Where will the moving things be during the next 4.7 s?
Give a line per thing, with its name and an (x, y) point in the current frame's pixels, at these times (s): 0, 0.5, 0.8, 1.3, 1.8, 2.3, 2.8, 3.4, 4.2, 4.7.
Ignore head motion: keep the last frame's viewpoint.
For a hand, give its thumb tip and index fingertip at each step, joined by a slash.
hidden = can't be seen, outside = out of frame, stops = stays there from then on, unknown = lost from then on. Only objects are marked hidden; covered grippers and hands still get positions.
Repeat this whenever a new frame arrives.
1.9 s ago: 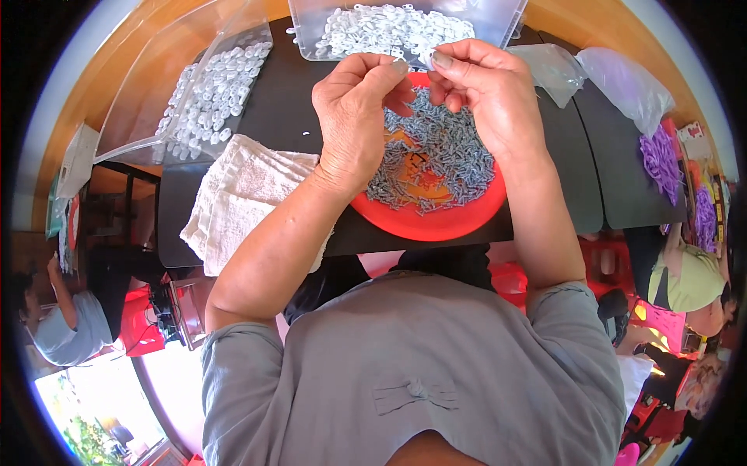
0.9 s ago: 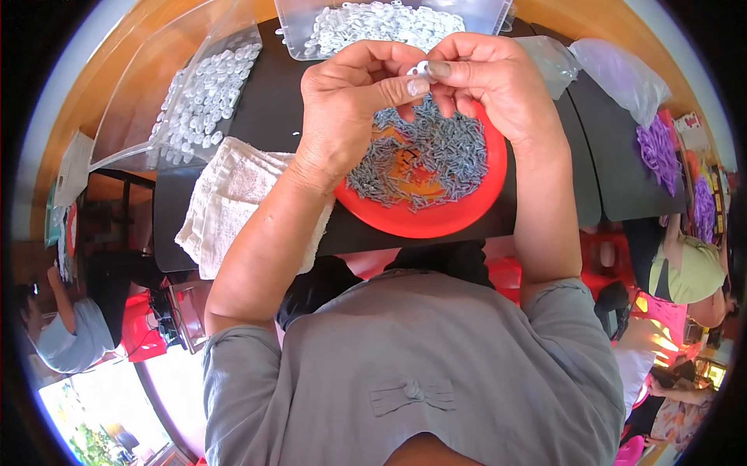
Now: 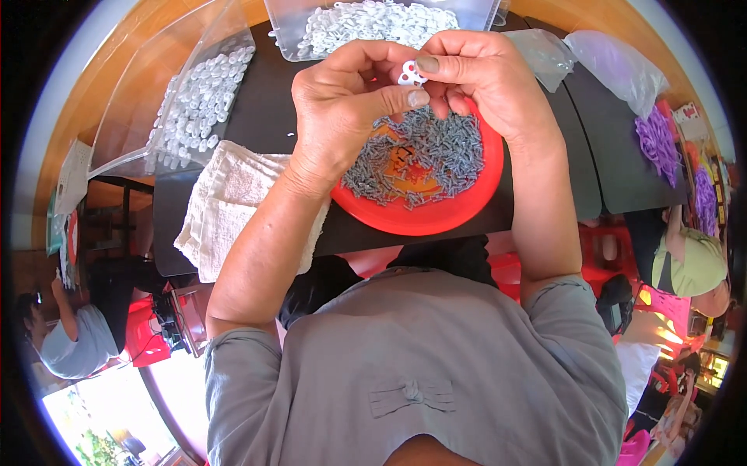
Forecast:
small white plastic clip piece: (407, 79) (408, 81) (402, 83) (398, 86) (223, 44) hidden hidden hidden hidden hidden
small white plastic oval shell: (411, 69) (407, 72) (402, 78) (398, 84) (223, 43) hidden hidden hidden hidden hidden
left hand: (422, 89)/(411, 60) (419, 93)/(406, 65) (420, 98)/(406, 69) (418, 94)/(405, 74) (211, 46)/(208, 43) (250, 35)/(247, 26) (333, 94)/(334, 84) (329, 88)/(324, 83) (373, 75)/(380, 75) (373, 75)/(377, 78)
right hand: (422, 58)/(417, 76) (421, 61)/(416, 83) (417, 66)/(415, 90) (415, 68)/(412, 93) (421, 313)/(362, 330) outside (411, 148)/(391, 132) (389, 128)/(391, 122) (391, 72)/(385, 70) (390, 73)/(386, 67)

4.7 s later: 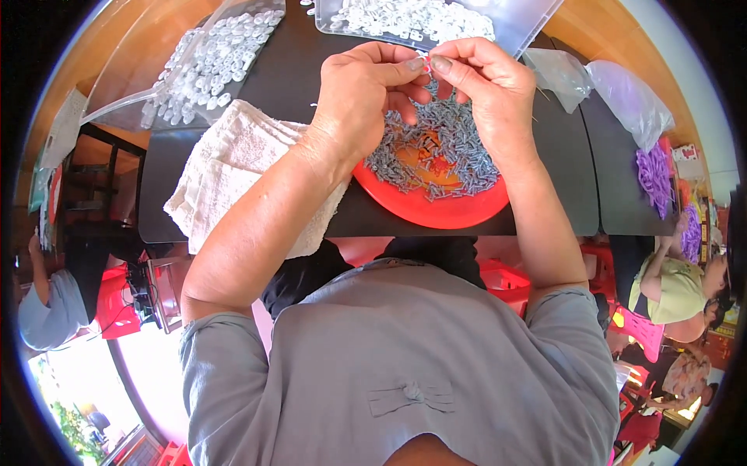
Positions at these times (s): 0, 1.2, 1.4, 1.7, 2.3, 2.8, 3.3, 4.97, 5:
small white plastic clip piece: (425, 62) (424, 70) (423, 70) (420, 75) (415, 76) (407, 81) (409, 74) (418, 57) (418, 57)
left hand: (420, 61)/(421, 65) (423, 74)/(422, 78) (422, 74)/(422, 80) (422, 77)/(418, 85) (413, 77)/(411, 87) (406, 85)/(405, 93) (410, 75)/(410, 84) (415, 62)/(413, 71) (415, 62)/(413, 71)
right hand: (439, 62)/(434, 56) (445, 70)/(439, 64) (446, 73)/(440, 66) (446, 76)/(440, 68) (441, 78)/(433, 70) (453, 43)/(458, 36) (456, 29)/(457, 25) (448, 52)/(434, 52) (448, 53)/(434, 52)

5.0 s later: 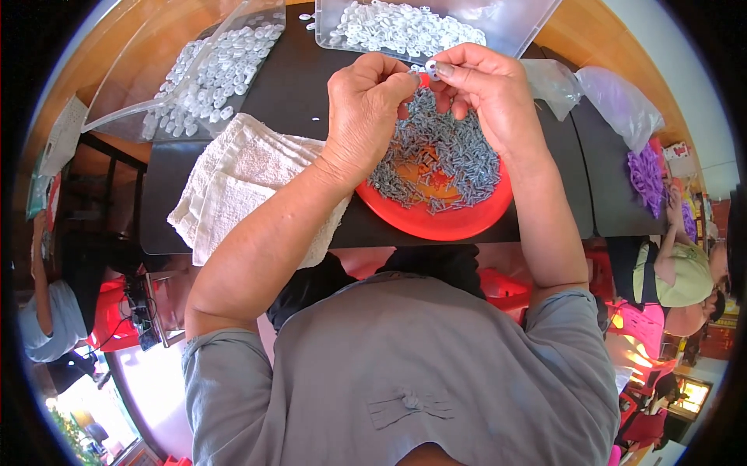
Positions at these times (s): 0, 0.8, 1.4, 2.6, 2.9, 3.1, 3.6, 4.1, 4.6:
small white plastic clip piece: (416, 72) (436, 82) (441, 95) (432, 93) (440, 92) (400, 57) hidden hidden hidden
small white plastic oval shell: (432, 68) (444, 78) (443, 85) (432, 92) (440, 90) (401, 55) hidden hidden hidden
left hand: (413, 77)/(411, 86) (438, 92)/(431, 76) (446, 109)/(442, 77) (441, 109)/(435, 85) (446, 110)/(439, 81) (402, 61)/(383, 41) outside (378, 70)/(385, 61) (369, 81)/(362, 77)
right hand: (444, 68)/(431, 67) (454, 74)/(445, 87) (459, 82)/(451, 101) (452, 84)/(442, 103) (457, 78)/(441, 96) (462, 74)/(446, 86) (434, 94)/(434, 96) (442, 241)/(430, 211) (436, 249)/(426, 223)

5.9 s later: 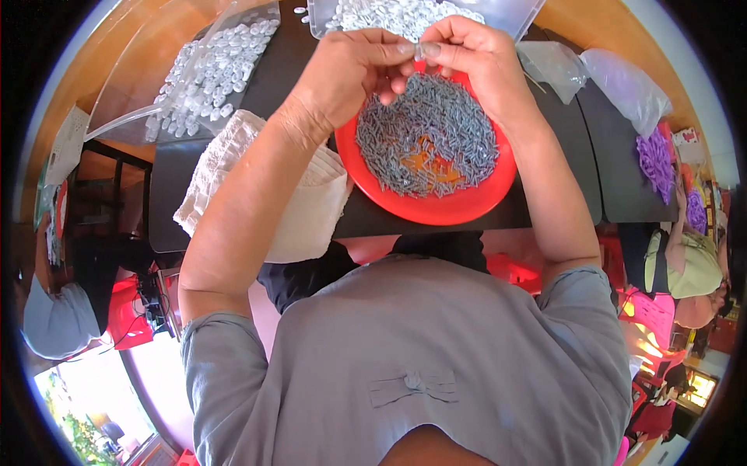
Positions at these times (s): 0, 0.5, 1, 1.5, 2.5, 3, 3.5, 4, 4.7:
small white plastic clip piece: (417, 51) (420, 54) hidden hidden (426, 74) (426, 71) (423, 75) (416, 67) (418, 77)
left hand: (410, 47)/(416, 59) (415, 50)/(416, 64) (420, 80)/(416, 85) (423, 83)/(417, 87) (424, 76)/(425, 81) (423, 76)/(426, 78) (428, 78)/(427, 81) (420, 69)/(420, 76) (418, 80)/(416, 89)
right hand: (430, 49)/(425, 47) (433, 54)/(428, 56) (454, 116)/(453, 107) (444, 109)/(445, 100) (445, 79)/(442, 75) (445, 77)/(434, 69) (444, 76)/(435, 71) (445, 68)/(440, 57) (438, 78)/(433, 69)

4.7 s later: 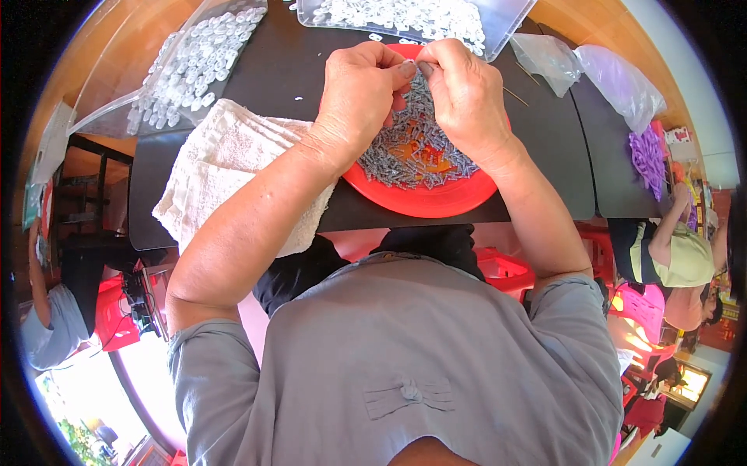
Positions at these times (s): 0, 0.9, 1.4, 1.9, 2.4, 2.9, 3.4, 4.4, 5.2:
small white plastic clip piece: (410, 64) (399, 64) (403, 65) (403, 61) (401, 58) (404, 50) stops
left hand: (410, 67)/(407, 76) (398, 62)/(398, 75) (398, 61)/(401, 73) (398, 57)/(403, 72) (396, 56)/(399, 67) (401, 51)/(402, 61) (408, 59)/(408, 68) stops
right hand: (432, 65)/(426, 56) (467, 30)/(464, 25) (450, 39)/(442, 31) (446, 37)/(449, 29) (445, 28)/(446, 23) (429, 53)/(423, 43) (434, 60)/(425, 50) (426, 53)/(418, 50) (431, 41)/(419, 31)

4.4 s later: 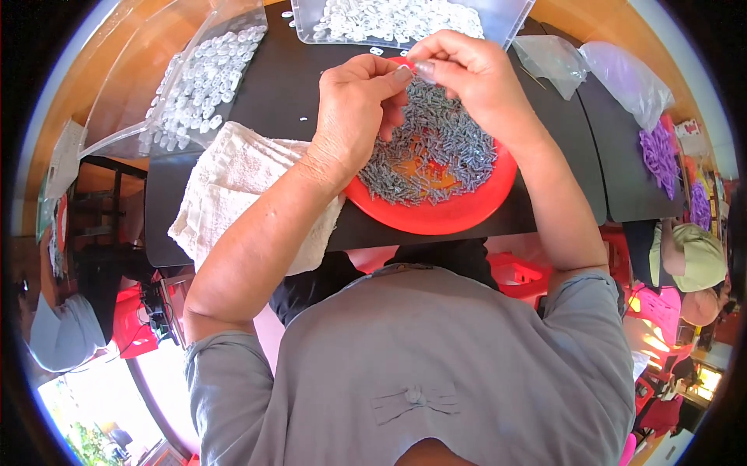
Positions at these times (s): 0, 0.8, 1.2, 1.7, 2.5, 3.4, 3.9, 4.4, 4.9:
small white plastic clip piece: (404, 69) (401, 66) (402, 65) (405, 65) (403, 64) (430, 85) (431, 90) (422, 97) (415, 79)
small white plastic oval shell: (425, 71) (423, 63) (425, 61) (428, 58) (413, 59) (430, 72) (429, 77) (421, 91) (414, 76)
left hand: (406, 72)/(406, 83) (402, 69)/(407, 80) (401, 66)/(407, 77) (405, 69)/(408, 78) (405, 67)/(407, 79) (448, 105)/(439, 62) (443, 105)/(428, 67) (439, 117)/(419, 83) (433, 98)/(413, 70)
right hand: (424, 66)/(416, 63) (426, 53)/(414, 44) (426, 50)/(419, 38) (435, 45)/(427, 35) (423, 50)/(413, 42) (440, 64)/(437, 81) (441, 67)/(438, 84) (433, 79)/(431, 101) (427, 68)/(423, 87)

